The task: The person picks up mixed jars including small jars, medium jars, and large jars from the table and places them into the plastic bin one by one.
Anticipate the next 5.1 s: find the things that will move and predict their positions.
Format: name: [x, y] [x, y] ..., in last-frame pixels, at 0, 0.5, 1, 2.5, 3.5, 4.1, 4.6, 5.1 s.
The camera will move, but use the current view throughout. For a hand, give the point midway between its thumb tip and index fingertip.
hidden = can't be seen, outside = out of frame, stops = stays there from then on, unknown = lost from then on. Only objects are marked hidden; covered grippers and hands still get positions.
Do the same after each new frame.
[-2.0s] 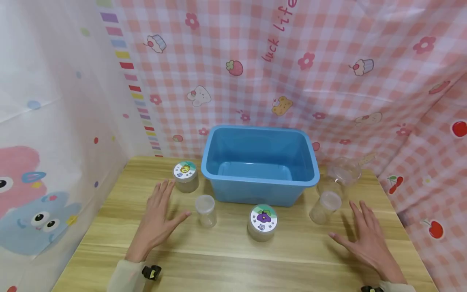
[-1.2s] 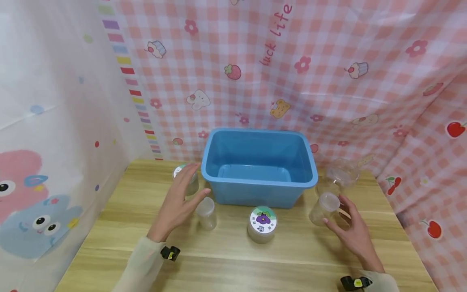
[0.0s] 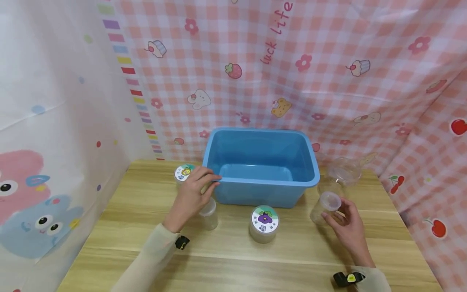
slim clear plastic jar: [325, 208] [328, 205] [340, 191] [291, 160] [240, 176] stops
right hand: [324, 203] [328, 200] [341, 187] [286, 160] [298, 161] [312, 156] [327, 154] [339, 159]

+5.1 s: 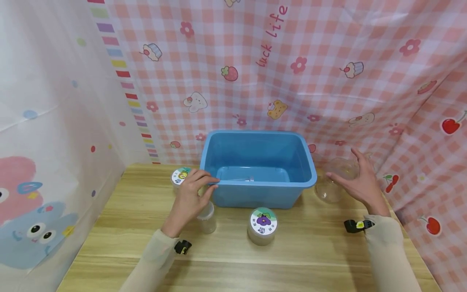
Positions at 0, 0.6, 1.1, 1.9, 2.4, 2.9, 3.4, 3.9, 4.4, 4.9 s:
large clear plastic jar: [336, 181] [336, 181] [337, 181] [335, 181] [337, 182] [340, 176] [344, 162] [342, 151] [323, 144] [305, 146]
right hand: [335, 159] [339, 167] [336, 173] [334, 174] [336, 172] [338, 164] [338, 158] [336, 150] [317, 146] [299, 146]

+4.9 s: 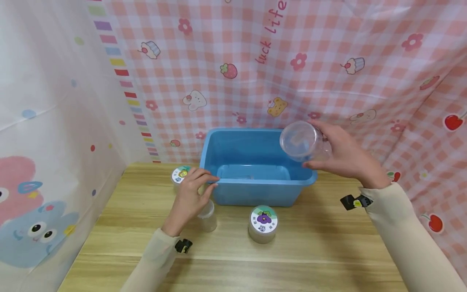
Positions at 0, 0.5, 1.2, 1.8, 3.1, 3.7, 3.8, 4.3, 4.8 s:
large clear plastic jar: [305, 144] [286, 149] [259, 168] stops
right hand: [299, 144] [284, 148] [278, 155] [281, 166] [285, 207] [280, 211] [278, 212] [269, 213] [262, 215]

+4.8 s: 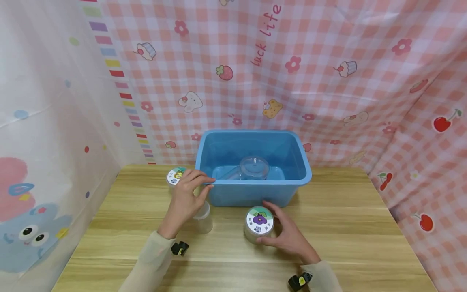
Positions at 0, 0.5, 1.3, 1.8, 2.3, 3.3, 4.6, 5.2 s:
small jar with purple fruit label: [259, 224] [258, 224] [258, 223] [263, 216] [275, 200] [289, 154] [277, 176] [277, 176]
right hand: [258, 216] [256, 218] [256, 216] [261, 210] [274, 196] [284, 154] [280, 163] [280, 170]

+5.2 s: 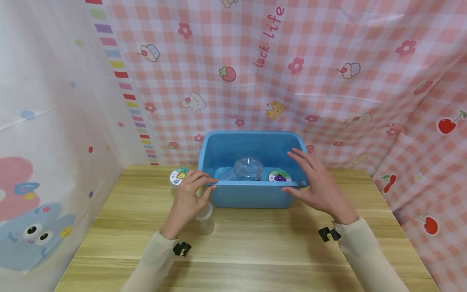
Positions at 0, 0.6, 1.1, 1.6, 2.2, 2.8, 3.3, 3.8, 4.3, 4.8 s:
left hand: [217, 183] [217, 183] [217, 183] [216, 184] [209, 183] [205, 191] [208, 208] [208, 213] [207, 210] [205, 202]
right hand: [282, 171] [282, 182] [284, 185] stops

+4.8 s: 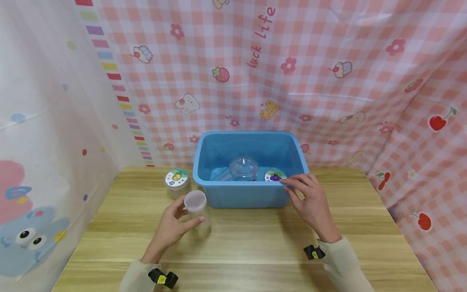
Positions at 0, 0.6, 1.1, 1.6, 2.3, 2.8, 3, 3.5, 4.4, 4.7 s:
slim clear plastic jar: [198, 211] [200, 186] [205, 161] [211, 153] [221, 174] stops
left hand: [201, 203] [203, 181] [209, 157] [218, 148] [205, 144] [191, 144] [186, 148] [176, 162] [176, 182] [178, 182]

